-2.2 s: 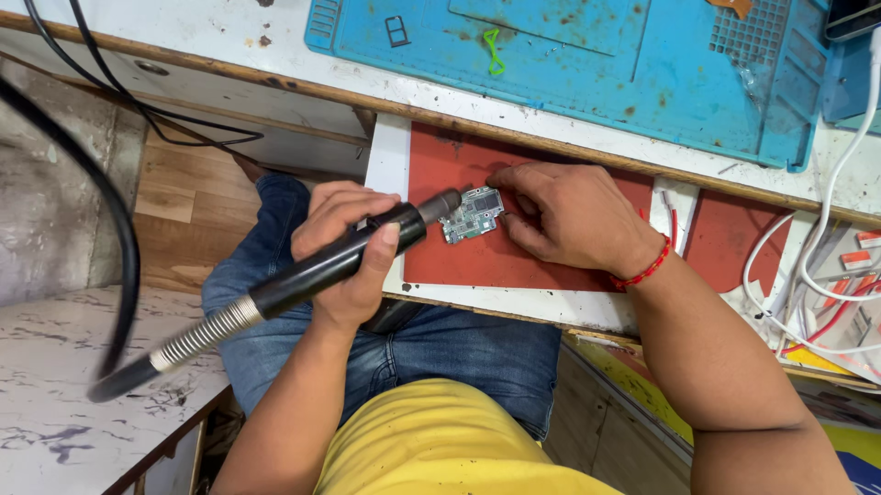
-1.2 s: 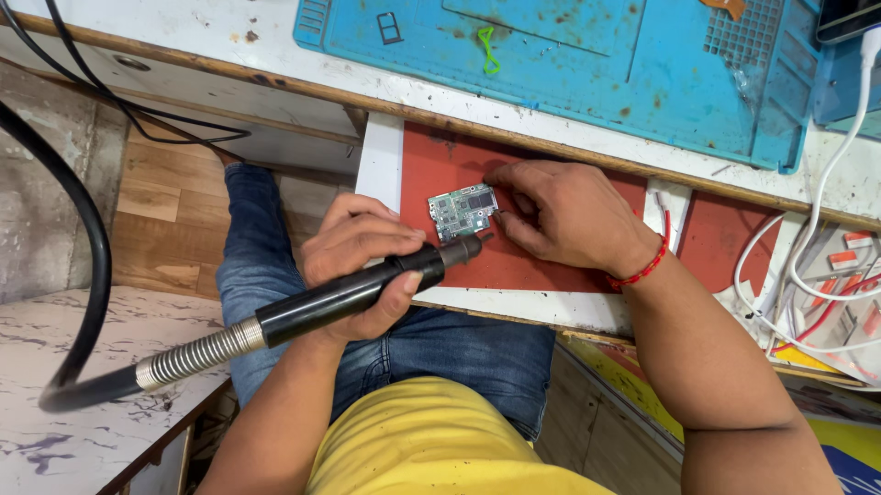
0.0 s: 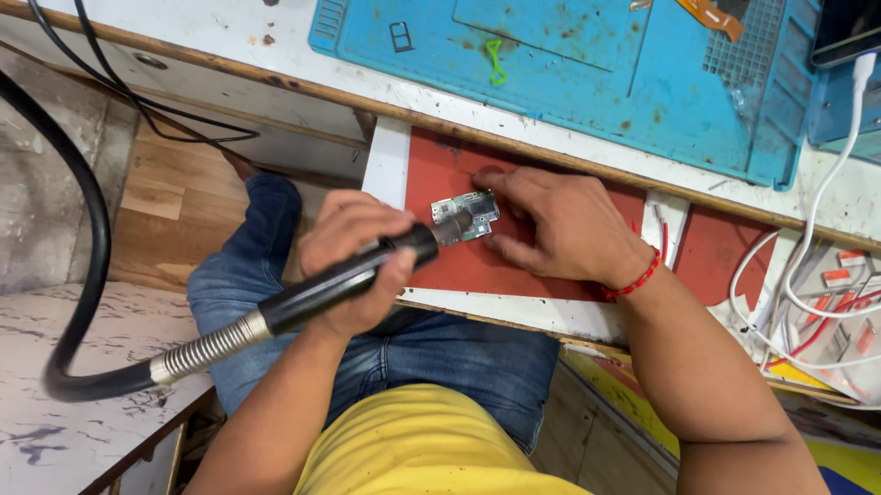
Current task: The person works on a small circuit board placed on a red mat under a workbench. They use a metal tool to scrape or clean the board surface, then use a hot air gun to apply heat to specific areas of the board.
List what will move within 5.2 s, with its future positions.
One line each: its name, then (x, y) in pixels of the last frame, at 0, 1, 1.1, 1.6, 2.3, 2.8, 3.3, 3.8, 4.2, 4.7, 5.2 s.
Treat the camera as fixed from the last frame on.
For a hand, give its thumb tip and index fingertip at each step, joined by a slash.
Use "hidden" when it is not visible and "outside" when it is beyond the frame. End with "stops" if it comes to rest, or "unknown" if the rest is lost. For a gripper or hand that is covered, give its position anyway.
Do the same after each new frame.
black hot air gun: (351, 278) (321, 266) (342, 287) (342, 285) (344, 278) (338, 267) (330, 279) (335, 283) (322, 270) (337, 286) (324, 271)
small green circuit board: (465, 216) (473, 205) (473, 202) (471, 203) (460, 210) (460, 219) (461, 209) (464, 205) (473, 198) (474, 198) (465, 211)
left hand: (411, 250)/(400, 218) (382, 232)/(374, 208) (406, 262)/(398, 234) (406, 260)/(395, 226) (404, 249)/(388, 217) (401, 239)/(388, 213) (395, 251)/(383, 224) (401, 255)/(393, 228) (389, 235)/(377, 212) (403, 263)/(392, 230) (389, 236)/(378, 213)
right hand: (499, 240)/(482, 178) (490, 233)/(487, 183) (491, 231)/(484, 176) (492, 238)/(480, 181) (498, 217)/(482, 176) (494, 225)/(478, 187) (496, 220)/(484, 181) (483, 232)/(475, 181) (490, 225)/(486, 174) (493, 224)/(486, 173) (494, 235)/(481, 177)

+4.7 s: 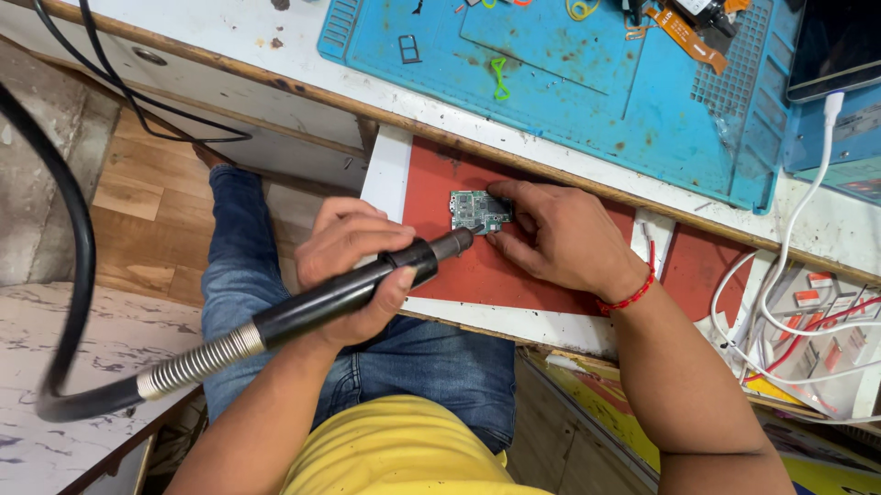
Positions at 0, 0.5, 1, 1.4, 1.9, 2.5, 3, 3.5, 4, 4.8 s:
black hot air gun: (347, 292) (335, 276) (344, 283) (350, 294) (350, 303) (331, 286) (335, 286) (329, 292) (334, 298) (338, 302)
small green circuit board: (480, 212) (471, 224) (471, 225) (467, 228) (467, 230) (470, 231) (468, 231) (473, 223) (470, 224) (468, 232)
left hand: (414, 272)/(404, 239) (402, 245)/(391, 222) (411, 259)/(401, 229) (420, 277)/(407, 245) (419, 289)/(412, 258) (400, 261)/(389, 236) (409, 266)/(399, 238) (401, 276)/(394, 245) (405, 276)/(395, 246) (407, 282)/(397, 249)

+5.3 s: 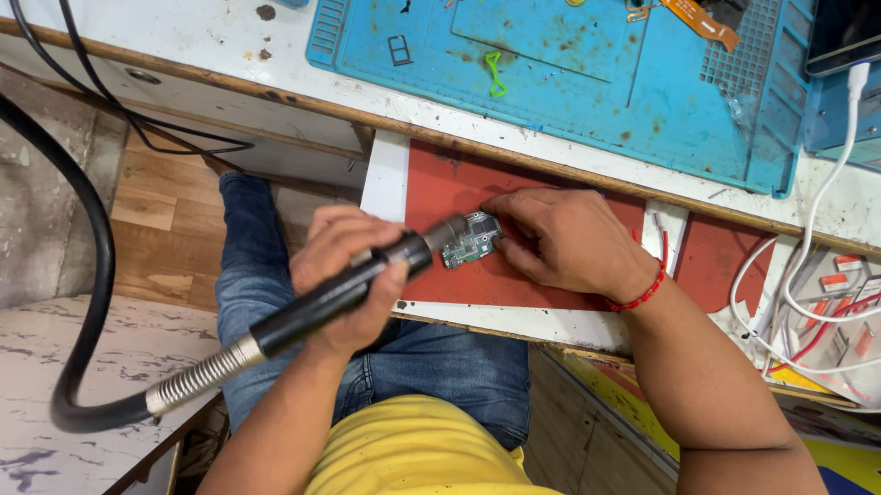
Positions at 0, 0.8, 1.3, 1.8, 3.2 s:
black hot air gun: (341, 293) (322, 280) (331, 281) (345, 297) (403, 268)
small green circuit board: (469, 239) (471, 228) (472, 232) (470, 223) (448, 206)
left hand: (404, 262)/(392, 234) (381, 249)/(379, 224) (396, 250)/(385, 226) (411, 281)/(403, 249) (345, 291)/(355, 268)
right hand: (506, 245)/(488, 204) (507, 236)/(494, 201) (508, 240)/(491, 201) (497, 255)/(488, 199) (464, 270)/(463, 201)

